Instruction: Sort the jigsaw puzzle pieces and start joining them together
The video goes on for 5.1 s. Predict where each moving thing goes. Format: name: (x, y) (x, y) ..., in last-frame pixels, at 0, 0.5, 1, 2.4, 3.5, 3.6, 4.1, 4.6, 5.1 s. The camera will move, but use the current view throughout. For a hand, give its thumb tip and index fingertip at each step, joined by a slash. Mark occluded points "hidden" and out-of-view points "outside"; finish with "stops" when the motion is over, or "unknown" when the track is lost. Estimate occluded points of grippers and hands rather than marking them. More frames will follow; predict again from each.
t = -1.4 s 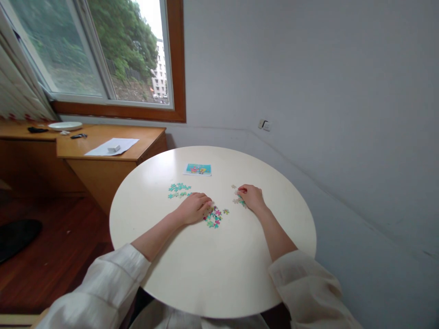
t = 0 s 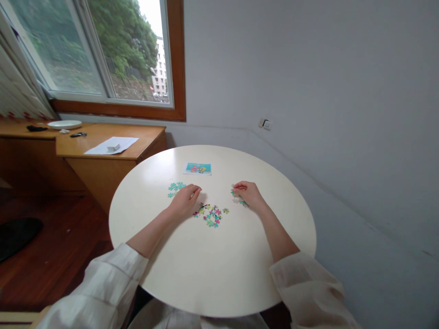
green patterned puzzle piece: (234, 189) (219, 199) (214, 203) stops
left hand: (200, 190)/(202, 193) (201, 189)/(203, 193) (200, 189)/(203, 193) (199, 189)/(202, 193) (211, 201)/(216, 199) (210, 200)/(213, 198) (196, 193)/(193, 194) stops
right hand: (230, 191)/(232, 190) (218, 198)/(218, 197) (222, 193)/(222, 196) (225, 193)/(224, 198) (221, 191)/(219, 188) (227, 189)/(226, 186) (230, 189)/(228, 187) (226, 187)/(220, 186) (224, 188)/(221, 192)

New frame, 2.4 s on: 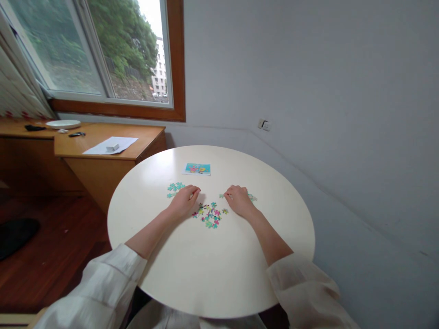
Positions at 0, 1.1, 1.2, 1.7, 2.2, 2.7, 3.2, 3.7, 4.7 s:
teal puzzle piece: hidden hidden hidden hidden (221, 187) (220, 191) (208, 193) hidden hidden
left hand: (199, 190)/(201, 194) (211, 202)/(215, 200) (209, 202)/(213, 200) (196, 194)/(192, 195) (195, 194)/(192, 195) (194, 193)/(192, 195) (206, 199)/(210, 193) (196, 194)/(196, 198) (194, 191)/(194, 196)
right hand: (225, 194)/(224, 199) (221, 192)/(218, 189) (226, 190)/(225, 187) (229, 190)/(227, 188) (225, 189)/(219, 187) (224, 190)/(220, 193) (219, 190)/(213, 188) (234, 192)/(233, 192) (225, 194)/(225, 197)

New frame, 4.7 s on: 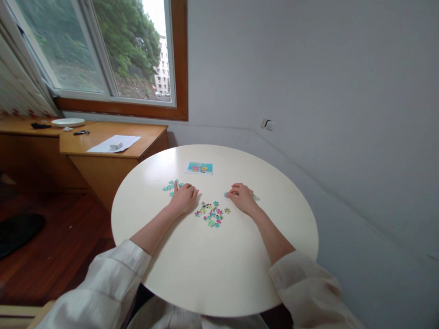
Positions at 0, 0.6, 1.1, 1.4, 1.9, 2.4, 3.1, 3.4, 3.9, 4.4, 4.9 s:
teal and pink puzzle piece: (226, 195) (221, 203) stops
left hand: (197, 190)/(197, 194) (198, 190)/(200, 192) (197, 191)/(199, 191) (197, 191)/(199, 191) (197, 191)/(199, 191) (197, 190)/(199, 190) (198, 189)/(201, 190) (201, 190)/(206, 193) (207, 190)/(211, 196) (207, 187)/(210, 192) (208, 187)/(211, 192)
right hand: (228, 193)/(228, 197) (222, 201)/(222, 202) (238, 193)/(238, 193) (235, 194)/(235, 193) (231, 194)/(231, 194) (225, 198)/(226, 201) (232, 193)/(233, 198) (238, 200)/(237, 198) (232, 196)/(230, 197) (231, 194)/(230, 196) (235, 188)/(234, 191)

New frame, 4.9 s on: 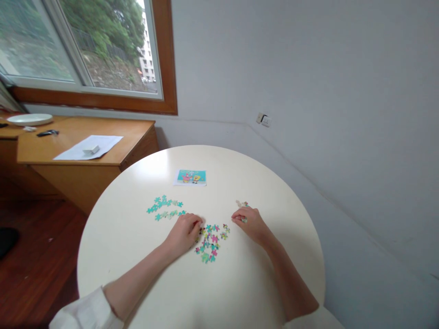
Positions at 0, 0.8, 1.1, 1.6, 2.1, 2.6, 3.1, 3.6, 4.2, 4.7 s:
left hand: (199, 222)/(203, 228) (198, 222)/(202, 227) (199, 223)/(204, 228) (198, 225)/(203, 230) (199, 221)/(204, 228) (197, 223)/(203, 228) (189, 229)/(196, 233) (187, 234)/(193, 236) stops
right hand: (233, 218)/(232, 221) (239, 216)/(237, 217) (240, 214)/(237, 217) (241, 211)/(237, 214) (238, 208)/(235, 211) (237, 209)/(234, 212) (240, 220)/(238, 221) (251, 220)/(246, 217) (240, 223)/(233, 219) (240, 223)/(236, 219)

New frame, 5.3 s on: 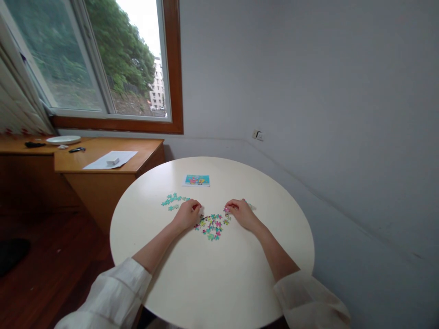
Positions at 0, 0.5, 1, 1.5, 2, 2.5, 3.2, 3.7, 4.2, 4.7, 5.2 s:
blue-green patterned puzzle piece: hidden hidden hidden hidden hidden (236, 203) (234, 220) (235, 223) stops
light green puzzle piece: hidden hidden hidden hidden hidden hidden hidden hidden (237, 204) (212, 209) (203, 206)
left hand: (198, 207)/(202, 209) (198, 207)/(202, 210) (200, 206)/(203, 209) (199, 205)/(202, 209) (199, 205)/(201, 208) (199, 205)/(201, 208) (198, 205)/(201, 208) (199, 205)/(201, 208) (199, 205)/(202, 205) (211, 213)/(215, 209) (203, 208)/(206, 207)
right hand: (227, 208)/(224, 210) (222, 209)/(220, 210) (223, 208)/(223, 210) (240, 206)/(239, 202) (242, 199)/(239, 203) (237, 200)/(235, 206) (230, 219)/(235, 221) (239, 208)/(238, 205) (235, 204)/(235, 207) (211, 212)/(211, 210) (228, 203)/(225, 202)

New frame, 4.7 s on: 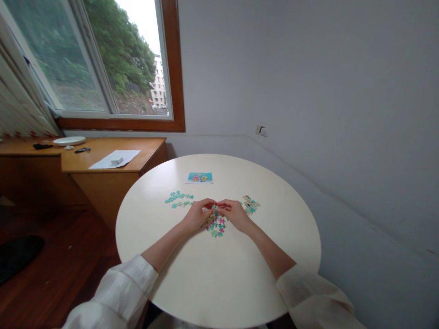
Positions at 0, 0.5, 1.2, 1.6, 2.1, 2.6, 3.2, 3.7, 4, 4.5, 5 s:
light green puzzle piece: (215, 207) (206, 203) hidden hidden hidden hidden hidden hidden hidden hidden hidden
turquoise puzzle piece: hidden hidden hidden hidden hidden hidden hidden hidden (250, 198) (222, 206) (217, 211)
left hand: (214, 210)/(218, 206) (206, 205)/(209, 204) (192, 203)/(195, 204) (196, 205)/(202, 205) (198, 206)/(202, 207) (198, 207)/(204, 207) (218, 216)/(225, 207) (214, 214)/(221, 213) (211, 210)/(217, 211) (214, 211)/(218, 205) (216, 214)/(217, 211)
right hand: (215, 210)/(214, 207) (231, 200)/(229, 199) (237, 204)/(236, 200) (242, 200)/(239, 200) (243, 204)/(238, 203) (229, 207)/(226, 203) (252, 200)/(248, 198) (249, 200)/(248, 202) (250, 196)/(247, 198) (225, 207)/(220, 199) (217, 213)/(212, 204)

